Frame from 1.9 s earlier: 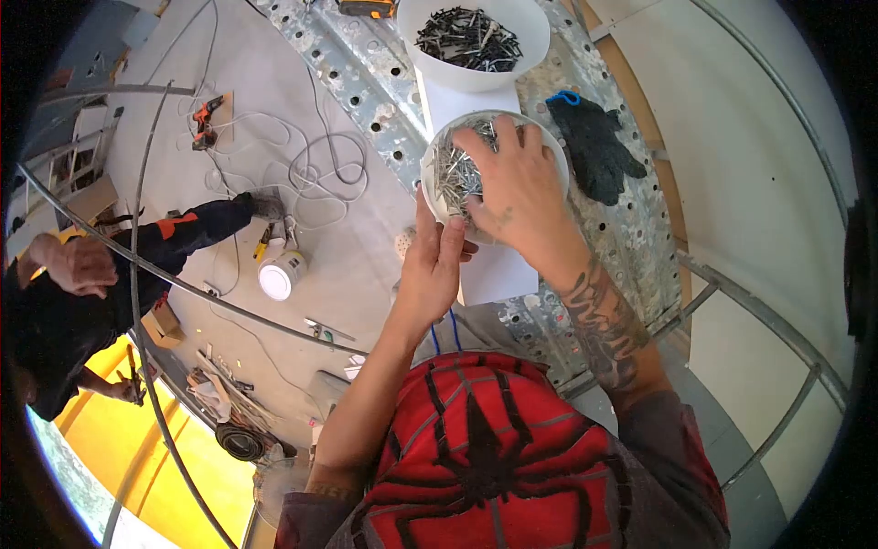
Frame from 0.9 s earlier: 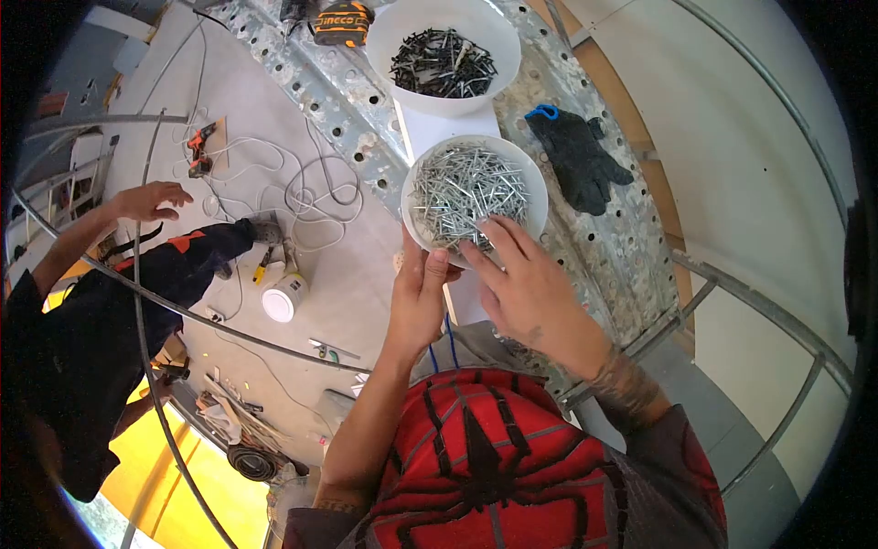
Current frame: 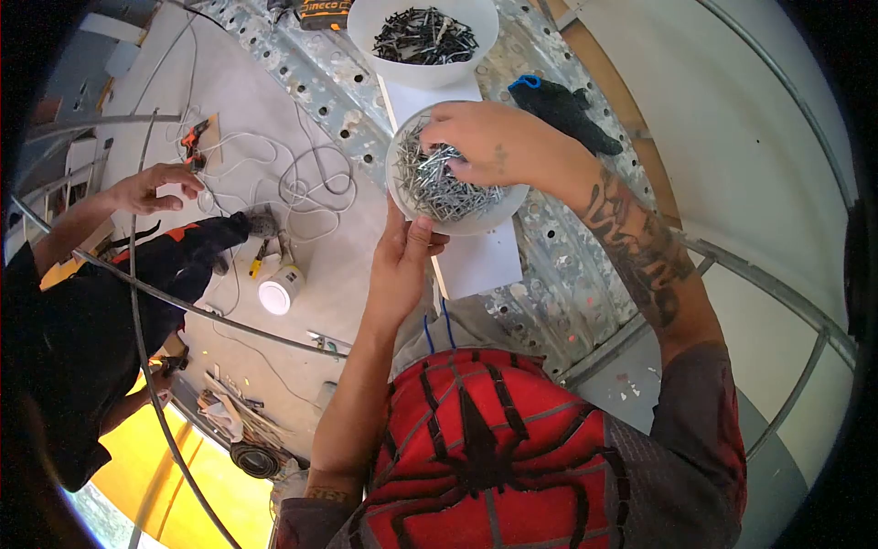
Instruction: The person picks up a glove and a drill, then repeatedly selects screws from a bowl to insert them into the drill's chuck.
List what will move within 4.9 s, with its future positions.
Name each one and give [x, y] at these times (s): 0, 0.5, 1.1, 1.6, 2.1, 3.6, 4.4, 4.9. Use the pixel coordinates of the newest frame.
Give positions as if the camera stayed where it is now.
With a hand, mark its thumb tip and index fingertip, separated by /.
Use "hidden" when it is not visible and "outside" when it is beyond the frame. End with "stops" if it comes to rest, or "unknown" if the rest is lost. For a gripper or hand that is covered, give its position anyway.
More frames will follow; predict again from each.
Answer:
left hand: [421, 214]/[416, 189] [421, 214]/[411, 190] [417, 214]/[419, 202] [358, 289]/[343, 267] [329, 340]/[329, 335] [366, 393]/[371, 388] [123, 343]/[122, 347] [134, 332]/[141, 348]
right hand: [467, 181]/[436, 152] [470, 166]/[429, 141] [519, 159]/[529, 98] [527, 185]/[518, 160] [559, 167]/[546, 137] [252, 285]/[258, 275] [198, 177]/[205, 160] [197, 180]/[206, 168]

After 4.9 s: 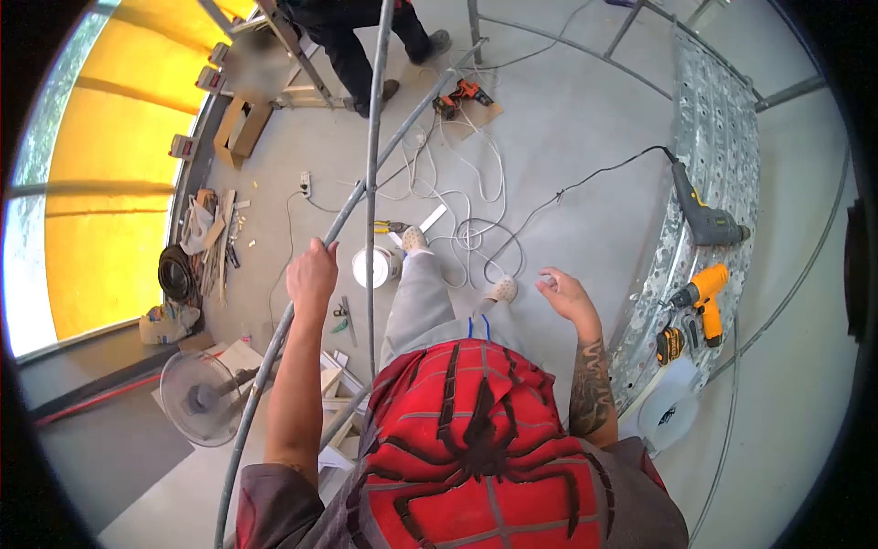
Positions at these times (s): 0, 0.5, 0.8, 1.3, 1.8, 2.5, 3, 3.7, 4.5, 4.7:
red-orange and black cordless drill: [461, 96] [461, 96] [461, 96] [461, 96] [461, 96] [467, 95] [465, 98] [582, 54] [555, 54] [552, 61]
left hand: [334, 242]/[318, 256] [334, 229]/[319, 237] [503, 127]/[501, 112] [515, 71]/[509, 74] [496, 82]/[485, 87] [466, 97]/[458, 92] [464, 97]/[458, 93] [576, 53]/[569, 42] [548, 46]/[548, 45] [548, 50]/[548, 51]
right hand: [537, 285]/[542, 274] [558, 209]/[557, 206] [572, 138]/[572, 143] [612, 84]/[609, 88] [592, 85]/[590, 98] [564, 119]/[566, 124] [570, 130]/[569, 135] [600, 28]/[591, 34] [566, 44]/[568, 54] [559, 58]/[568, 70]

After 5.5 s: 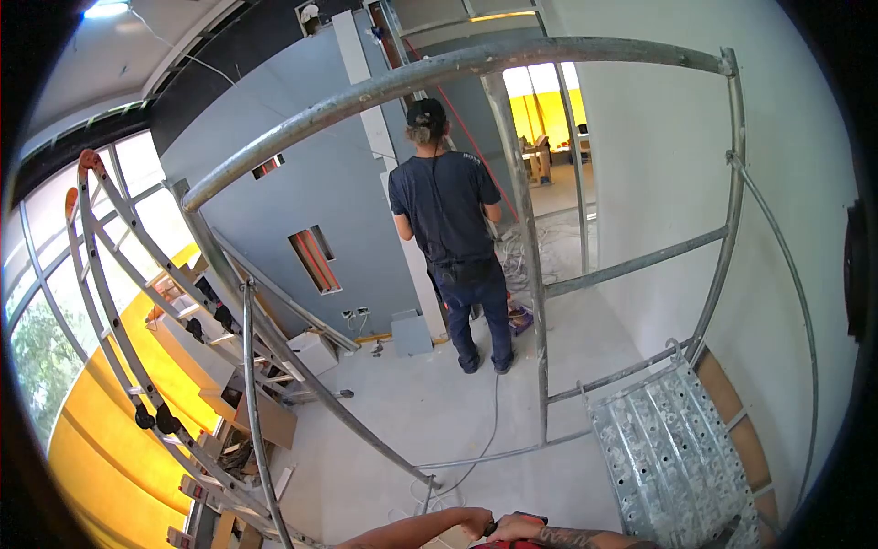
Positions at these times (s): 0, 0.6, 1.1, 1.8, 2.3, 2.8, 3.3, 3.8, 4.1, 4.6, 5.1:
red-orange and black cordless drill: [494, 526] [506, 521] [508, 526] [541, 486] [538, 515] [528, 527] [535, 521] [538, 527] [547, 521] [521, 506] [452, 511]
left hand: [472, 535]/[483, 534] [499, 516]/[499, 508] [497, 524]/[499, 521] [495, 505]/[502, 496] [483, 539]/[483, 537] [495, 518]/[497, 509] [476, 540]/[479, 541] [453, 516]/[461, 515] [475, 510]/[472, 521] [477, 505]/[463, 495] [421, 493]/[408, 493]
right hand: [488, 541]/[504, 534] [495, 534]/[508, 536] [500, 533]/[515, 533] [509, 510]/[520, 505] [500, 545]/[510, 537] [493, 532]/[507, 533] [491, 542]/[502, 538] [501, 542]/[515, 536] [509, 507]/[512, 513] [477, 480]/[478, 482] [409, 485]/[418, 465]

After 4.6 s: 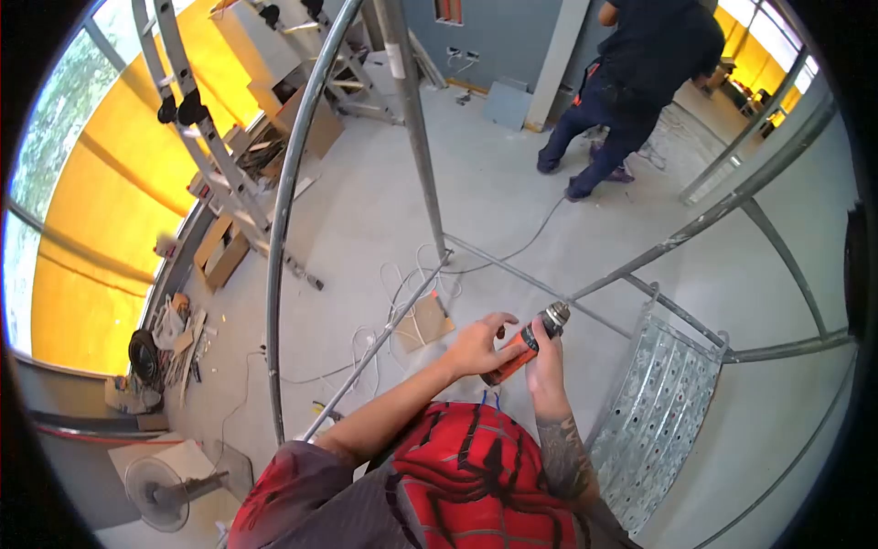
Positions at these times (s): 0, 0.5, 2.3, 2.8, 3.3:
red-orange and black cordless drill: [519, 350] [449, 309] [359, 291] [359, 291] hidden
left hand: [522, 349]/[512, 323] [466, 290]/[449, 280] unknown
right hand: [542, 318]/[537, 319] [459, 272]/[480, 252] unknown

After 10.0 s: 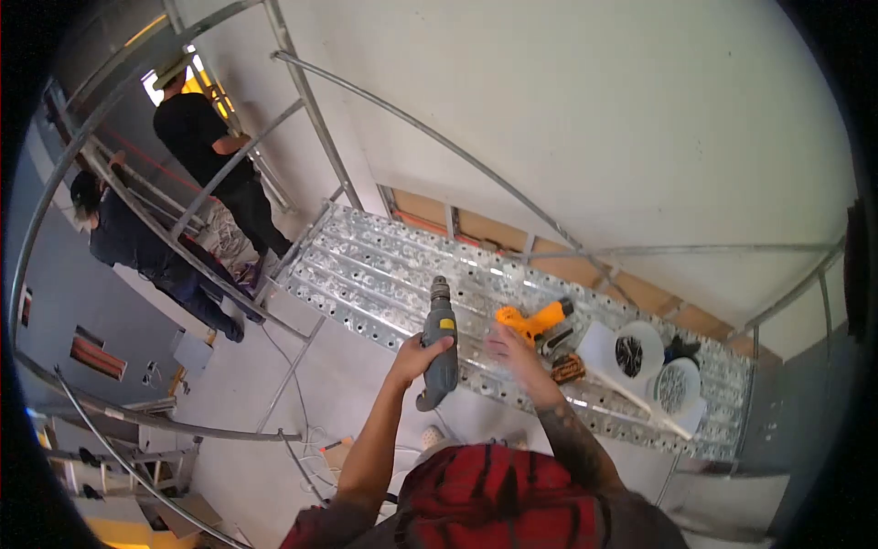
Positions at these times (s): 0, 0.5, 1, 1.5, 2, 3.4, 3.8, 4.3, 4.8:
grey corded drill: [439, 346] [448, 388] [489, 426] [475, 442] [466, 449] [470, 462] [467, 460] stops
small silver screw: hidden hidden [457, 382] [470, 385] [466, 403] [484, 428] [482, 424] [475, 415] [471, 410]
left hand: [454, 343]/[439, 342] [358, 413]/[359, 408] [444, 375]/[450, 365] [464, 376]/[474, 372] [467, 395]/[475, 369] [484, 417]/[496, 397] [483, 418]/[497, 401] [477, 409]/[488, 405] [468, 400]/[484, 383]
right hand: [505, 326]/[487, 329] [457, 322]/[425, 352] [495, 384]/[472, 400] [478, 416]/[472, 403] [465, 427]/[468, 408] [464, 452]/[483, 426] [460, 449]/[480, 423] [462, 441]/[473, 417] [463, 437]/[473, 417]

